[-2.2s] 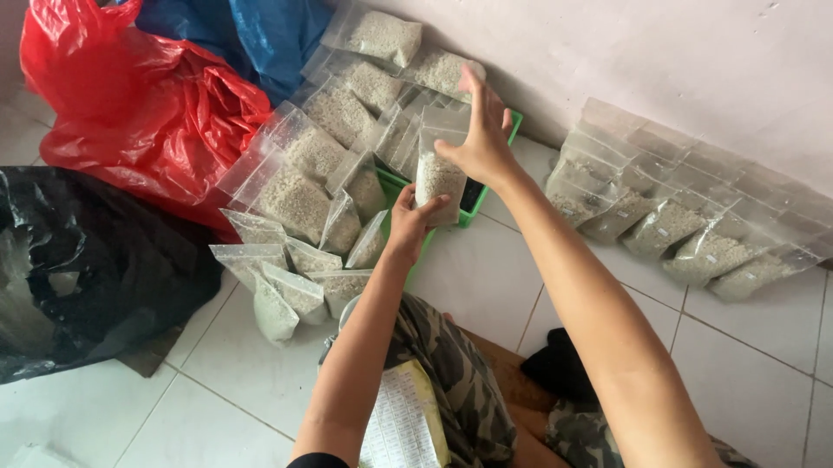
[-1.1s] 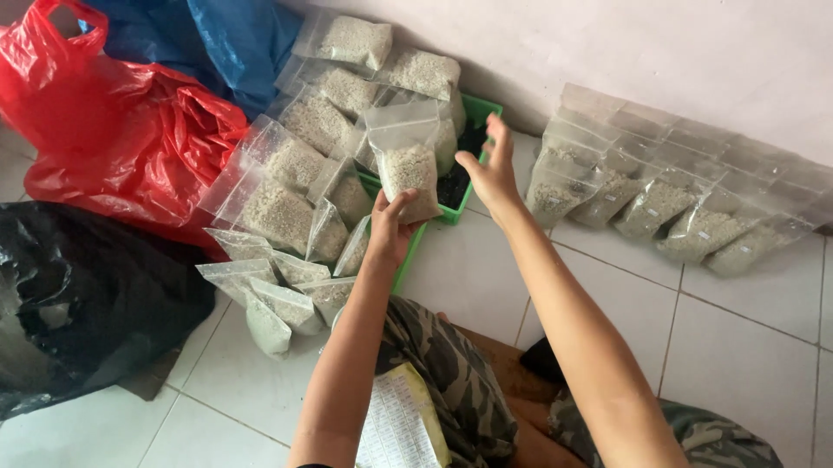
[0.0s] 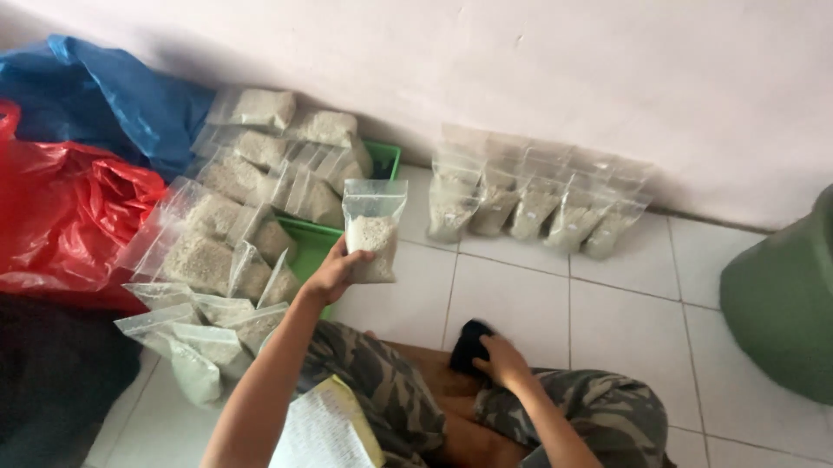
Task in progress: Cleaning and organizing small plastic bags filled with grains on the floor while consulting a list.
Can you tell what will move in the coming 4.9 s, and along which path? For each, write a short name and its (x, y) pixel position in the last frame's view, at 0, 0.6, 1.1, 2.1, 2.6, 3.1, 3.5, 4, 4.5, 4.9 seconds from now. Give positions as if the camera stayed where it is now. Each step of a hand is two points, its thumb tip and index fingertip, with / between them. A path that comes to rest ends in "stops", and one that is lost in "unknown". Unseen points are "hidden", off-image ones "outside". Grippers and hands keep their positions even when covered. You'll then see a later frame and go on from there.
clear zip bag of grains: (372, 235) (426, 271) (542, 319) (538, 345) (551, 369) (542, 399) (539, 391) (555, 397) (547, 420) (556, 417)
black cloth: (470, 348) (557, 338) (560, 379) (634, 358) (674, 351) (624, 392) (635, 392) (728, 341) (604, 398) (598, 361)
left hand: (366, 260)/(368, 233) (435, 292)/(416, 263) (547, 344)/(505, 300) (548, 379)/(536, 361) (554, 394)/(539, 377) (550, 416)/(542, 392) (547, 411)/(542, 376) (557, 416)/(542, 405) (555, 426)/(530, 414) (563, 428)/(547, 411)
right hand: (476, 364)/(485, 337) (520, 325)/(523, 313) (517, 355)/(548, 315) (567, 307)/(574, 311) (648, 303)/(623, 290) (573, 406)/(556, 348) (571, 345)/(578, 333) (726, 313)/(660, 275) (547, 371)/(522, 332) (534, 337)/(549, 332)

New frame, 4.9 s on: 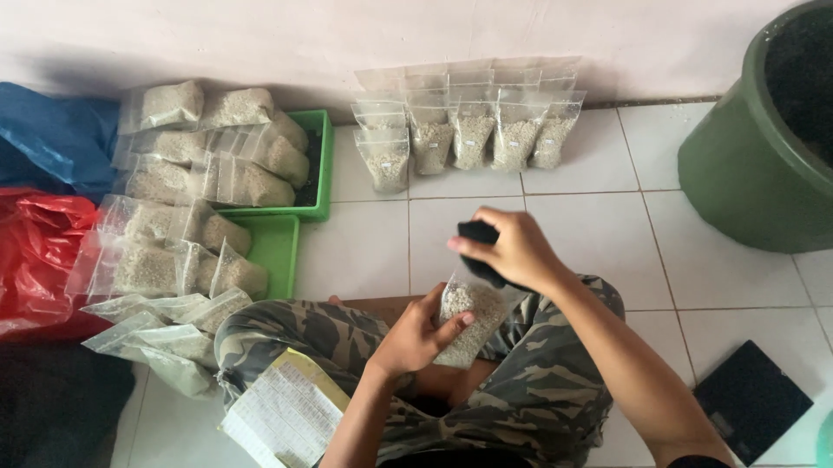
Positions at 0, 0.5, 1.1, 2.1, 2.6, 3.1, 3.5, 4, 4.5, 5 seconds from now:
clear zip bag of grains: (471, 316) (454, 285) (451, 241) (448, 219) (452, 223) (454, 247) (474, 268) (496, 257) (503, 266) (484, 275)
black cloth: (479, 251) (589, 229) (471, 286) (507, 288) (502, 271) (502, 266) (462, 221) (421, 266) (418, 249) (426, 279)
left hand: (477, 324)/(465, 314) (452, 302)/(446, 294) (459, 264)/(446, 254) (435, 228)/(422, 200) (451, 238)/(440, 217) (433, 250)/(443, 255) (469, 271)/(469, 279) (433, 260)/(414, 245) (383, 246)/(377, 240) (415, 267)/(435, 259)
right hand: (447, 250)/(466, 241) (580, 177)/(556, 181) (464, 275)/(483, 236) (498, 286)/(505, 276) (506, 262)/(482, 230) (510, 250)/(500, 230) (538, 244)/(471, 228) (533, 226)/(501, 226) (543, 232)/(509, 234) (517, 240)/(486, 245)

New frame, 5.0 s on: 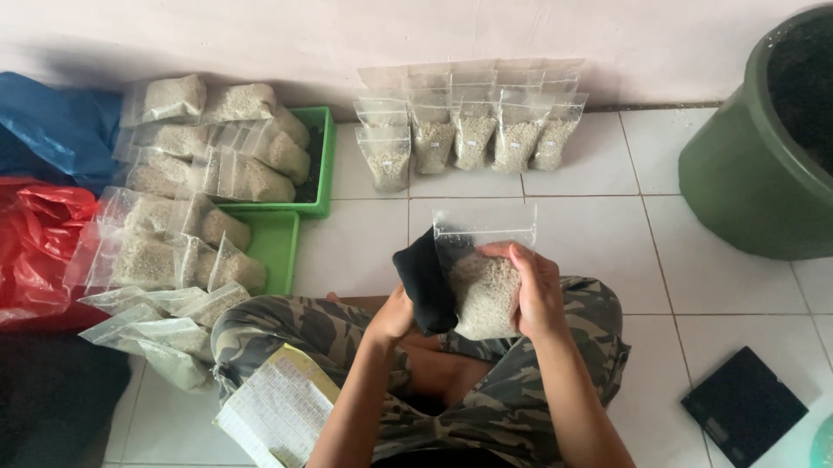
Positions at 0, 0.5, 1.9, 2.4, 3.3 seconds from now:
clear zip bag of grains: (485, 277) (478, 263) (516, 229) (516, 224) (535, 235)
black cloth: (427, 279) (447, 269) (439, 312) (454, 306) (436, 285)
left hand: (416, 268)/(437, 259) (455, 258)/(458, 256) (469, 311)/(449, 277) (472, 300)/(455, 279) (448, 295)/(445, 302)
right hand: (519, 242)/(488, 247) (492, 251)/(471, 253) (568, 197)/(541, 194) (575, 194)/(552, 190) (588, 204)/(553, 203)

